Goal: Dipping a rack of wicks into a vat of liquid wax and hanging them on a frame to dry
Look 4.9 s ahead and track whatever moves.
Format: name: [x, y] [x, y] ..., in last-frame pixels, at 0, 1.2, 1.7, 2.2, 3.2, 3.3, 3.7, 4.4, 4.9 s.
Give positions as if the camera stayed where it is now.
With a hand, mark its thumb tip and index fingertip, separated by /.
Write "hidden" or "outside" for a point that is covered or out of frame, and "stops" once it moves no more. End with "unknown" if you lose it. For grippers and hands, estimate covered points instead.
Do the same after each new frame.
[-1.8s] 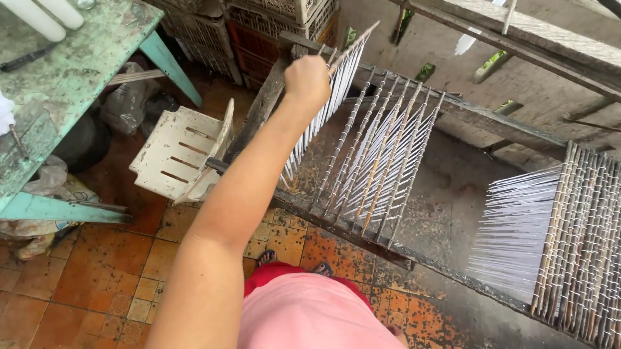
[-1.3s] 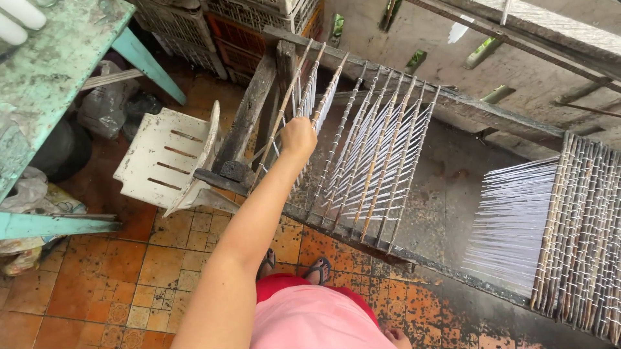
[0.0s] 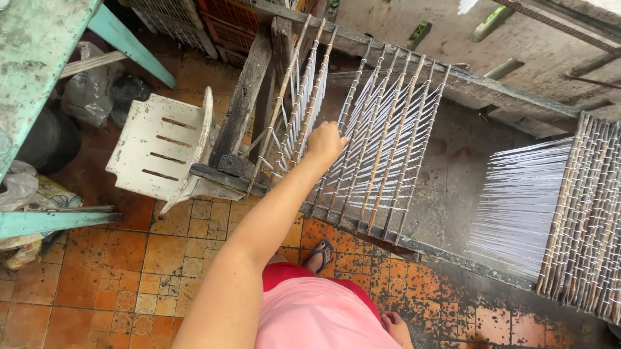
dark rod with white wicks: [343, 124] [294, 237] outside outside outside outside outside outside outside
left hand: [349, 138]/[333, 133] [352, 180]/[336, 185] outside outside outside outside outside outside outside
right hand: [384, 313]/[382, 316] [333, 343]/[332, 343] unknown

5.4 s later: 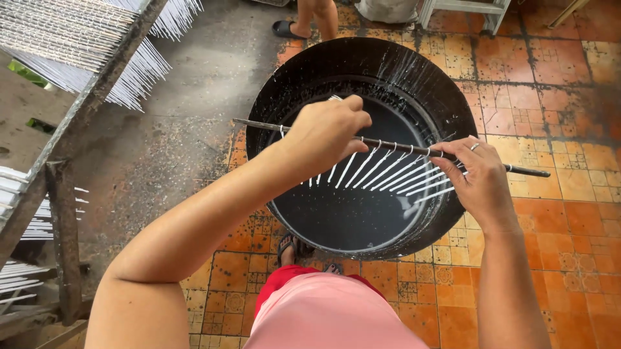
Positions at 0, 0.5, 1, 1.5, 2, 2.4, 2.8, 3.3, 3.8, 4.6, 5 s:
dark rod with white wicks: [374, 142] [372, 139] [378, 139] [375, 151] [379, 156] [382, 159] [383, 161] [386, 162] [382, 154] [365, 171] [352, 137]
left hand: [365, 148]/[362, 127] [352, 145]/[351, 132] [357, 144]/[352, 133] [359, 150]/[353, 144] [365, 155]/[359, 149] [371, 157]/[363, 151] [372, 160]/[366, 154] [375, 159]/[369, 153] [358, 158]/[353, 152] [357, 178]/[359, 167] [347, 144]/[345, 137]
right hand: [434, 162]/[433, 147] [441, 157]/[443, 144] [345, 187]/[342, 181] [321, 191]/[320, 189] [325, 191]/[325, 200] [325, 195]/[326, 204] [328, 196]/[329, 203] [329, 196]/[329, 201] [402, 196]/[401, 189] [402, 178]/[402, 172] [387, 196]/[385, 191]

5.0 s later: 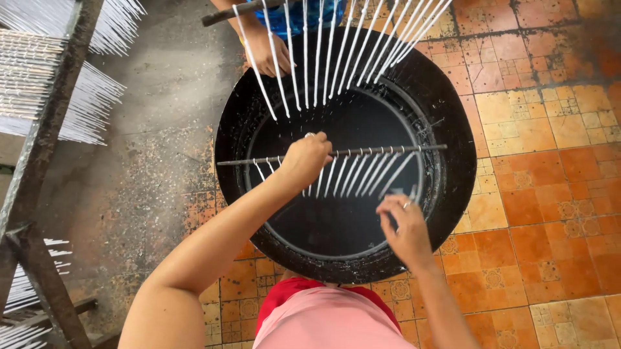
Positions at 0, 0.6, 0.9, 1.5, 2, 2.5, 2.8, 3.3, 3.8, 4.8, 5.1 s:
dark rod with white wicks: [332, 154] [325, 162] [325, 163] [326, 130] [345, 175] [354, 202] [353, 206] [349, 217] [337, 190] [327, 176] [326, 163]
left hand: [328, 162]/[324, 156] [320, 165]/[317, 162] [320, 166]/[319, 163] [321, 134]/[317, 135] [337, 184]/[333, 176] [346, 207]/[343, 199] [346, 213]/[341, 204] [344, 223]/[340, 214] [334, 195]/[330, 192] [314, 182]/[321, 178] [322, 166]/[320, 166]
right hand: [380, 215]/[377, 210] [383, 239]/[378, 237] [381, 239]/[379, 236] [373, 233]/[374, 236] [416, 225]/[412, 230] [372, 247]/[379, 258] [371, 244]/[380, 260] [376, 245]/[384, 263] [377, 245]/[383, 264] [379, 234]/[384, 254] [378, 237]/[383, 256]

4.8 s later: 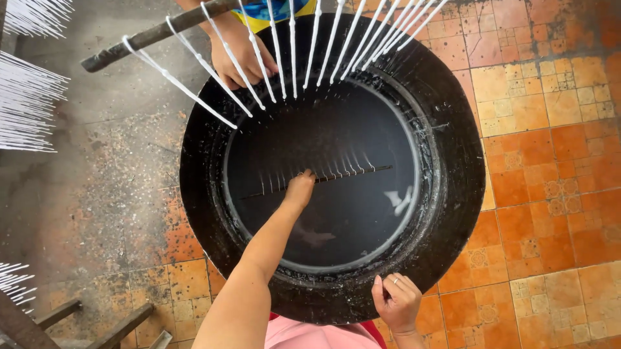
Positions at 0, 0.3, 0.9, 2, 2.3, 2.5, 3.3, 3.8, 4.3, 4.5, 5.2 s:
dark rod with white wicks: [317, 180] [316, 172] [343, 238] [350, 291] [335, 255] [323, 209] [318, 191] [334, 195] [359, 229] [370, 253] [322, 172]
left hand: [303, 187]/[310, 183] [312, 175]/[309, 176] [336, 247]/[332, 242] [342, 296]/[339, 290] [329, 257]/[326, 249] [319, 215]/[317, 208] [313, 197]/[312, 191] [324, 202]/[321, 197] [338, 234]/[341, 229] [347, 257]/[350, 250] [316, 176]/[316, 170]
right hand: [379, 276]/[385, 298] [378, 280]/[383, 300] [387, 288]/[392, 300] [505, 343]/[527, 329] [413, 306]/[414, 302] [383, 288]/[387, 286] [381, 290]/[383, 290] [382, 299]/[385, 299] [380, 299]/[383, 298] [377, 297]/[381, 296] [371, 284]/[376, 285]

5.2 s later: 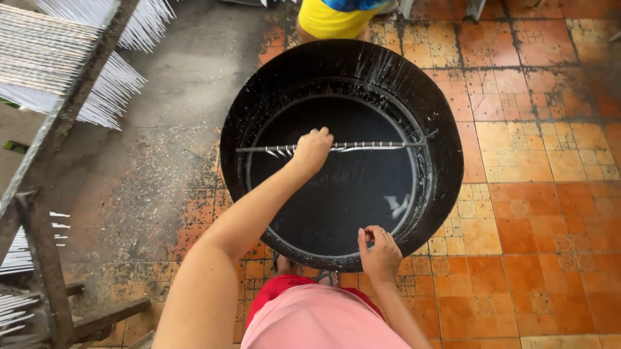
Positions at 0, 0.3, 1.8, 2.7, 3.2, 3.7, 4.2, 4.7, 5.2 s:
dark rod with white wicks: [331, 146] [328, 181] [343, 80] outside outside outside outside outside outside
left hand: [325, 150]/[326, 143] [321, 178]/[322, 179] [331, 89]/[338, 98] outside outside outside outside outside outside
right hand: [360, 231]/[365, 236] [362, 230]/[364, 234] [360, 240]/[364, 247] [272, 277]/[272, 269] unknown

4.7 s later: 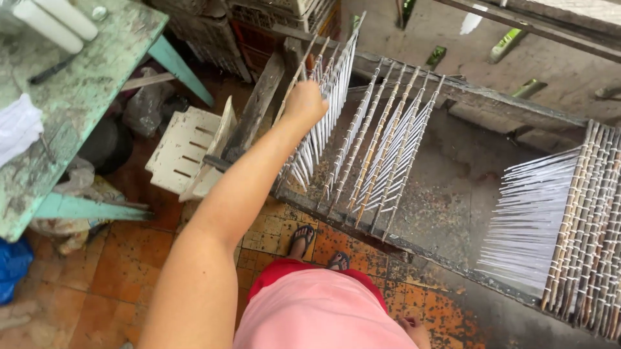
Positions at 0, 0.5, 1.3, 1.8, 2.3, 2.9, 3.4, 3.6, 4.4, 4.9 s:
dark rod with white wicks: [315, 102] [326, 122] [323, 126] stops
brown rod with white wicks: [353, 131] [353, 131] [353, 131] [353, 131] [353, 131] [353, 131] [353, 131] [349, 139] [355, 84] [419, 171]
left hand: [322, 102]/[315, 106] [322, 120]/[318, 120] [321, 123]/[314, 115] [302, 141]/[304, 139] [304, 145]/[308, 142] [303, 140]/[308, 135] [325, 148]/[330, 140] [343, 151]/[337, 144] [351, 73]/[344, 77] [350, 219]/[331, 215]
right hand: [403, 317]/[403, 321] [388, 319]/[387, 323] [347, 267]/[347, 272] [279, 204]/[276, 191] [279, 199]/[281, 188] [281, 196]/[281, 189] [330, 212]/[325, 213] [352, 231]/[344, 229] [357, 269]/[355, 274] outside

